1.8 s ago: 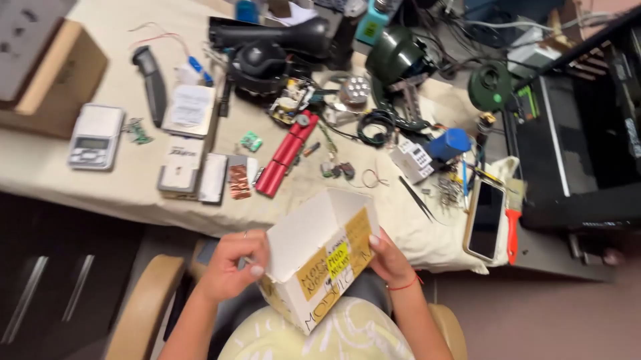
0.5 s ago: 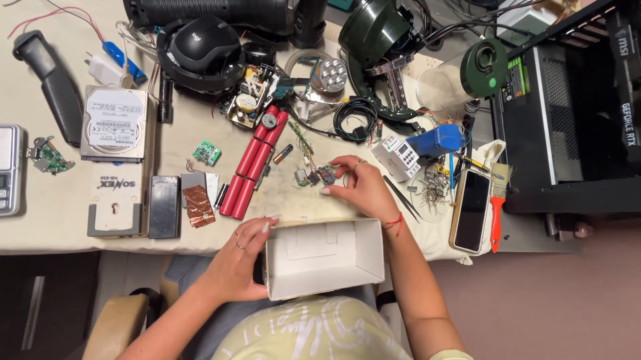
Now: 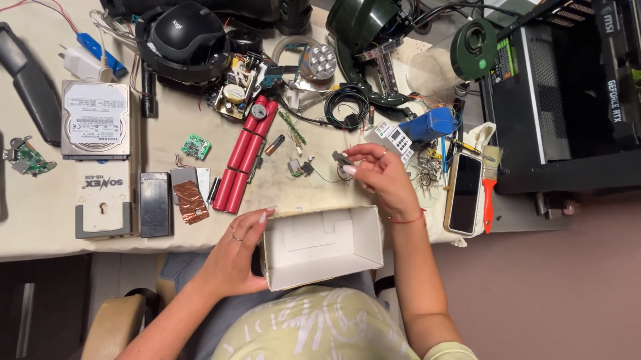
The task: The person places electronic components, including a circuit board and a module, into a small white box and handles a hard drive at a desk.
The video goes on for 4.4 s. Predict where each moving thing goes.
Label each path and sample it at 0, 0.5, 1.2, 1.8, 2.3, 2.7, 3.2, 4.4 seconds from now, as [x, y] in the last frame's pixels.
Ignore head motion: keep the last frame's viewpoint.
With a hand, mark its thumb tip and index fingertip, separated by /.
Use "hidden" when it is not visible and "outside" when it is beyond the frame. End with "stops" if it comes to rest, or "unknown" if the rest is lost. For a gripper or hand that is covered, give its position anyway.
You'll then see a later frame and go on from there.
small motor with red wires: [343, 160] [339, 231] [341, 224] stops
small black component with green wire: [307, 168] [307, 168] [307, 168] [307, 168] [308, 168] [312, 148] [314, 145] [343, 233]
right hand: [348, 172]/[348, 154] [358, 236]/[352, 236] [351, 230]/[347, 229] [331, 175]/[324, 159] [313, 174]/[305, 157] [313, 159]/[313, 148] [315, 152]/[314, 145] [349, 244]/[342, 228]

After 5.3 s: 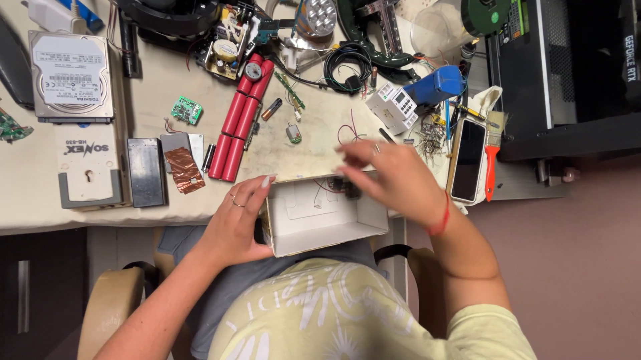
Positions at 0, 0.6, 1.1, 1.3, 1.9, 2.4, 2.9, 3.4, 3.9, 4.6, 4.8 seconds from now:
small silver motor with green end: [293, 133] [294, 132] [306, 134] [327, 173] hidden hidden [345, 206] stops
narrow green circuit board strip: [290, 90] [290, 90] [290, 90] [290, 90] [290, 90] [290, 90] [290, 90] [293, 94] [308, 82] [321, 65] [311, 79]
right hand: [341, 170]/[336, 150] [297, 149]/[296, 123] [307, 146]/[301, 120] [334, 189]/[323, 154] [351, 212]/[345, 206] [341, 219]/[336, 194] [311, 102]/[308, 95] [310, 102]/[309, 97] [326, 90]/[326, 83] [338, 81]/[334, 81] [335, 94]/[335, 91]

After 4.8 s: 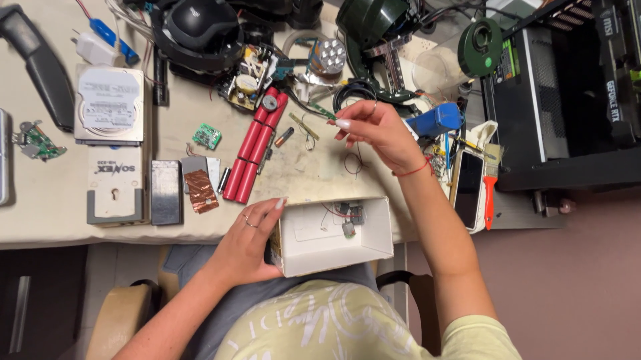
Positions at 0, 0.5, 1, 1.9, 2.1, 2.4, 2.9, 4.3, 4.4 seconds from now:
narrow yellow-green circuit board strip: [303, 126] [303, 126] [305, 125] [317, 120] [321, 114] [322, 114] [323, 116] [325, 115] [316, 119]
right hand: [344, 124]/[343, 122] [338, 133]/[342, 128] [319, 143]/[321, 138] [335, 132]/[330, 124] [331, 132]/[327, 125] [331, 136]/[327, 114] [328, 136]/[333, 123] [332, 133]/[335, 117] [332, 134]/[330, 122]

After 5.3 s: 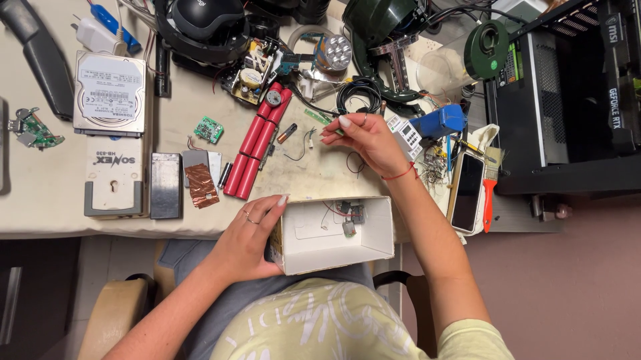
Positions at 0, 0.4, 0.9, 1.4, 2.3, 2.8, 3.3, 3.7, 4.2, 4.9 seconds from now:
narrow green circuit board strip: [320, 119] [319, 126] [330, 119] [329, 116] [327, 120] [322, 124] [371, 145] [318, 216] [310, 218] [320, 219]
narrow yellow-green circuit board strip: [320, 120] [320, 127] [330, 120] [328, 118] [325, 122] [322, 125] [371, 146] [318, 216] [313, 214] [324, 216]
left hand: [299, 263]/[287, 198] [300, 263]/[287, 200] [299, 263]/[287, 200] [299, 263]/[286, 199] [298, 262]/[285, 200] [298, 265]/[284, 200] [300, 264]/[285, 199] [300, 268]/[285, 202] [296, 262]/[285, 205] [279, 258]/[284, 206]
right hand: [342, 119]/[328, 126] [340, 118]/[332, 133] [348, 113]/[341, 130] [336, 125]/[334, 126] [332, 134]/[340, 119] [331, 135]/[339, 130] [379, 159]/[386, 144] [342, 218]/[341, 219] [337, 225]/[332, 224] [427, 134]/[427, 130]

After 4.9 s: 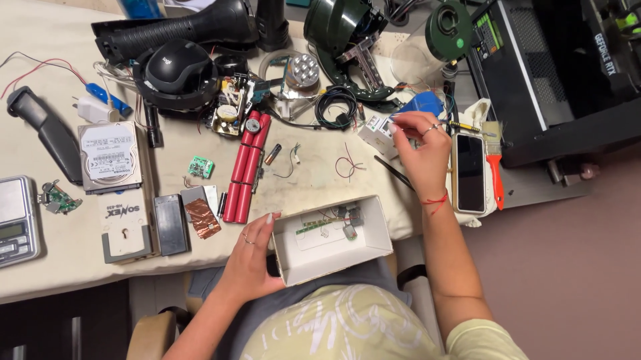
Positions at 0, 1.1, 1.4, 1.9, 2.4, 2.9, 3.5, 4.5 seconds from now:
narrow green circuit board strip: [314, 226] [311, 227] [311, 227] [297, 228] [300, 228] [302, 229] [304, 229] [309, 228]
metal rod with yellow tip: [303, 108] [303, 108] [303, 108] [303, 108] [303, 108] [303, 108] hidden [403, 119]
left hand: [285, 269]/[274, 220] [299, 273]/[273, 220] [297, 271]/[273, 220] [300, 274]/[273, 215] stops
right hand: [394, 125]/[393, 121] [303, 118]/[297, 108] [309, 116]/[311, 112] [302, 228]/[302, 227] [302, 225]/[291, 223] [311, 188]/[310, 187] [302, 122]/[298, 115] [430, 116]/[435, 106]

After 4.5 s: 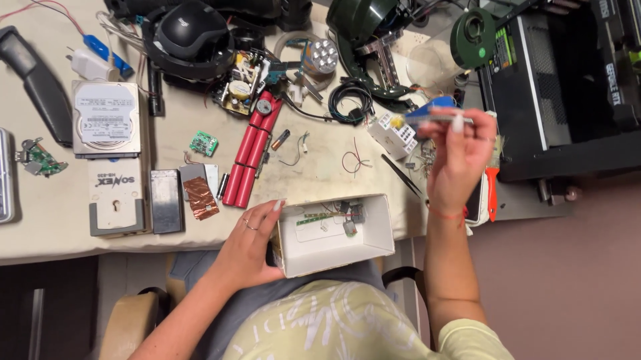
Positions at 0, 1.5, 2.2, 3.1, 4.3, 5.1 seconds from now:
narrow green circuit board strip: [314, 220] [329, 213] [327, 217] [315, 214] [317, 215] [320, 216]
metal rod with yellow tip: [429, 120] hidden [329, 248] [297, 248] hidden [344, 240]
white digital timer module: [393, 137] [393, 137] [388, 130] [338, 243] [303, 247] [311, 246]
left hand: [301, 267]/[281, 204] [294, 251]/[281, 207] [299, 258]/[280, 205] [283, 252]/[278, 206] [299, 260]/[280, 202] [298, 259]/[280, 207]
right hand: [459, 121]/[463, 112] [321, 246]/[308, 251] [391, 149]/[401, 122] [365, 245]/[360, 214] [308, 254]/[305, 236] [370, 132]/[376, 118]

